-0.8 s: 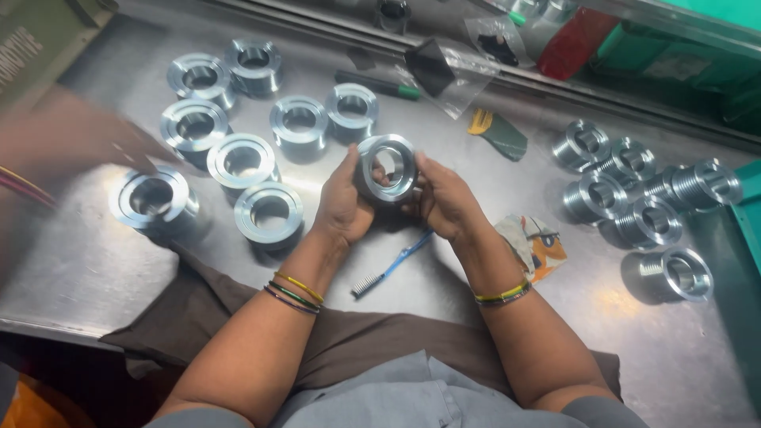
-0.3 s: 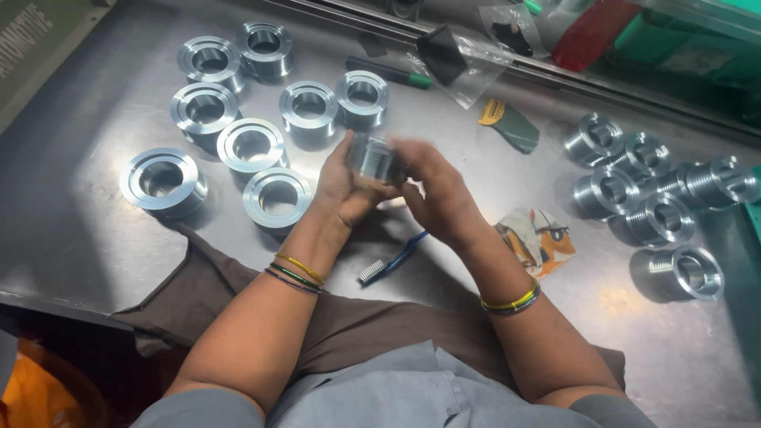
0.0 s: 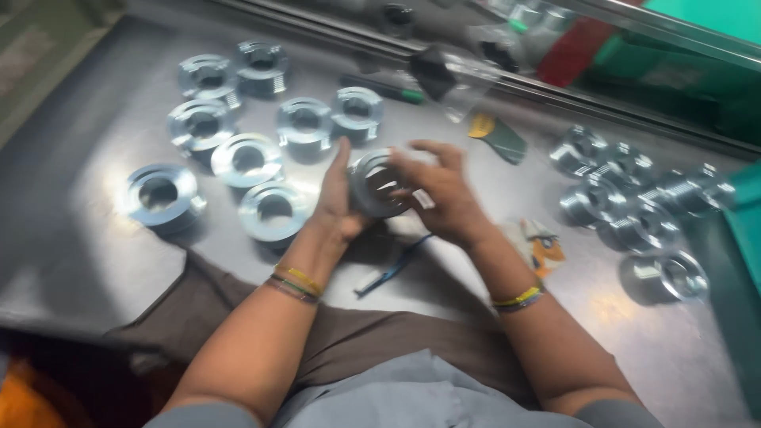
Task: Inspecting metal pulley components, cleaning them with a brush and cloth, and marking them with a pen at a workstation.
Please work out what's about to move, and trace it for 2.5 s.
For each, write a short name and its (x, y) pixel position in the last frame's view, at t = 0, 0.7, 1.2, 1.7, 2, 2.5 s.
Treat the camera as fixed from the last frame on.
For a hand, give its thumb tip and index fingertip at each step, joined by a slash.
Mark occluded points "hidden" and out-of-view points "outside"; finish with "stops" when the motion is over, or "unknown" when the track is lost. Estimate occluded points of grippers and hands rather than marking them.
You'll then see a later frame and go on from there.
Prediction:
shiny grooved metal pulley: (379, 183) (630, 180) (660, 199) (723, 209) (720, 196) (724, 188)
shiny grooved metal pulley: (642, 228) (640, 215) (639, 209) (685, 212) (660, 183) (660, 183)
left hand: (339, 141)/(388, 152) (353, 157)/(353, 153) (362, 171)/(361, 166) (364, 179)/(361, 173) (365, 184)/(362, 176) (368, 187)/(362, 180)
right hand: (394, 202)/(385, 163) (594, 204)/(616, 198) (624, 221)/(653, 205) (678, 225)/(720, 205) (688, 217)/(717, 202) (690, 209)/(720, 189)

